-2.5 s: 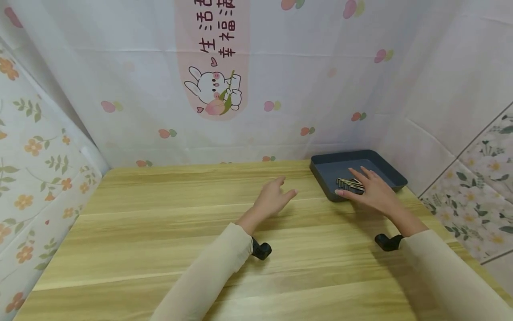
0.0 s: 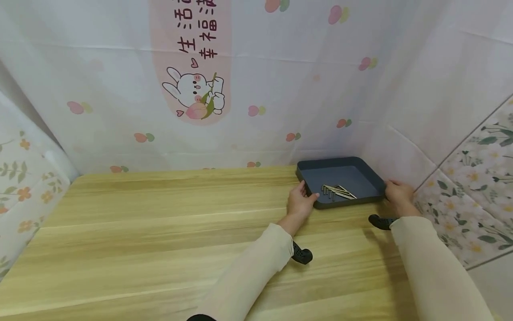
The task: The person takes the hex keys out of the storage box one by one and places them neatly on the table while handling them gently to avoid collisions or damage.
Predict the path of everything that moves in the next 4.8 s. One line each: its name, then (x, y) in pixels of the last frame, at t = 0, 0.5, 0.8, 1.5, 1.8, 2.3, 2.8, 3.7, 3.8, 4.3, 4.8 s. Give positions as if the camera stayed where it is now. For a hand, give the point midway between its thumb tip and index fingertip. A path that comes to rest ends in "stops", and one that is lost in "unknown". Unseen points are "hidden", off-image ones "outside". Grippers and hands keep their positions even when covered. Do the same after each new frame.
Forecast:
dark gray rectangular tray: (341, 182) (341, 183) (341, 183) (340, 184) (340, 184) (336, 185) (328, 187) (308, 188) (305, 187) (292, 188) (280, 187)
bunch of gold hex keys: (339, 192) (338, 193) (337, 194) (335, 194) (335, 195) (329, 196) (320, 198) (300, 198) (297, 198) (284, 198) (272, 198)
left hand: (313, 186) (311, 186) (311, 186) (308, 187) (307, 187) (301, 188) (290, 189) (268, 189) (265, 189) (251, 190) (238, 189)

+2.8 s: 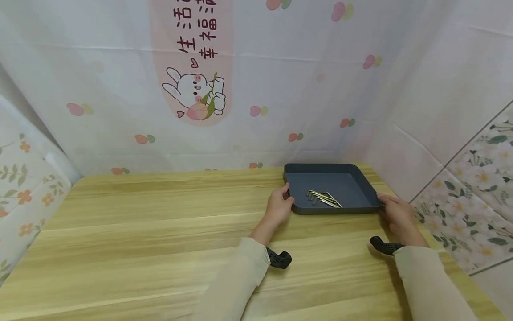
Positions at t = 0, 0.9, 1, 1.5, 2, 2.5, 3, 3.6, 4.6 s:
dark gray rectangular tray: (331, 188) (311, 189) (308, 189) (295, 189) (282, 188) (264, 188) (253, 187) (247, 187) (247, 192)
bunch of gold hex keys: (324, 199) (303, 199) (300, 199) (286, 200) (274, 199) (257, 199) (244, 198) (240, 197) (240, 203)
left hand: (293, 190) (271, 190) (267, 190) (253, 191) (240, 191) (222, 191) (209, 190) (204, 191) (203, 197)
right hand: (379, 192) (359, 194) (355, 194) (342, 194) (331, 193) (314, 191) (302, 190) (297, 189) (298, 194)

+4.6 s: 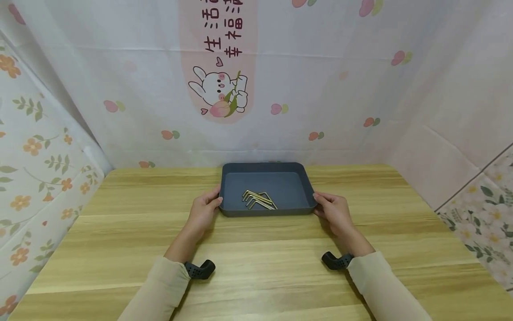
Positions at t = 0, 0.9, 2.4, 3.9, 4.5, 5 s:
dark gray rectangular tray: (266, 189) (266, 199) (265, 207) stops
bunch of gold hex keys: (259, 200) (259, 211) (258, 220) (261, 221) stops
left hand: (223, 192) (221, 203) (219, 211) (222, 206) (257, 225) (258, 228)
right hand: (318, 194) (320, 203) (321, 211) (316, 198) stops

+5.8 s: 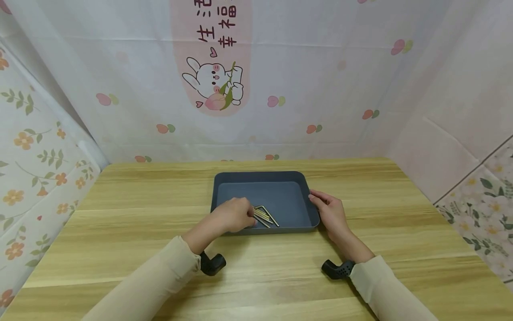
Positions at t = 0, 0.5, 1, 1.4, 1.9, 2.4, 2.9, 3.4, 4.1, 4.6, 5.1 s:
bunch of gold hex keys: (263, 216) (264, 209) (270, 205) (272, 202) stops
left hand: (256, 227) (258, 210) (267, 201) (273, 199) (272, 198) (273, 197) (273, 197) (273, 197) (272, 198) (272, 197) (265, 196)

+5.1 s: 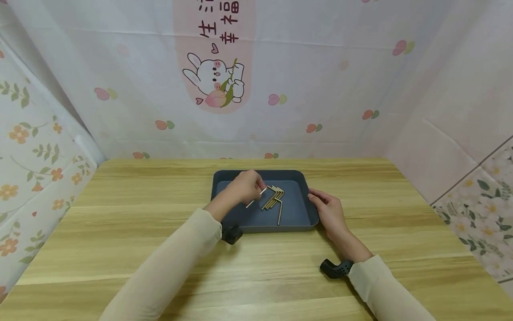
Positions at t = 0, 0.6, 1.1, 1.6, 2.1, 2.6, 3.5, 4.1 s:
dark gray rectangular tray: (264, 201) (264, 201) (264, 201) (264, 201) (264, 201) (264, 201) (266, 199) (276, 200)
gold L-shaped hex key: (256, 197) (253, 192) (246, 192) (235, 187) (227, 187) (220, 184) (207, 186) (200, 194)
bunch of gold hex keys: (273, 200) (273, 200) (273, 200) (273, 200) (273, 200) (273, 200) (276, 199) (285, 199)
left hand: (265, 194) (259, 193) (255, 185) (243, 181) (235, 180) (226, 177) (212, 178) (206, 185)
right hand: (312, 192) (312, 192) (312, 191) (312, 192) (312, 191) (313, 191) (317, 192) (324, 190)

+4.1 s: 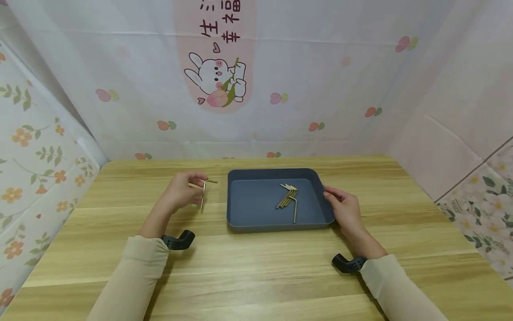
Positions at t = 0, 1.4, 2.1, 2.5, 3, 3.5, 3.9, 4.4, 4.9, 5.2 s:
left hand: (209, 185) (208, 193) (206, 194) (206, 194) (205, 195) (207, 191) (215, 182) (241, 180) (253, 176) (259, 176)

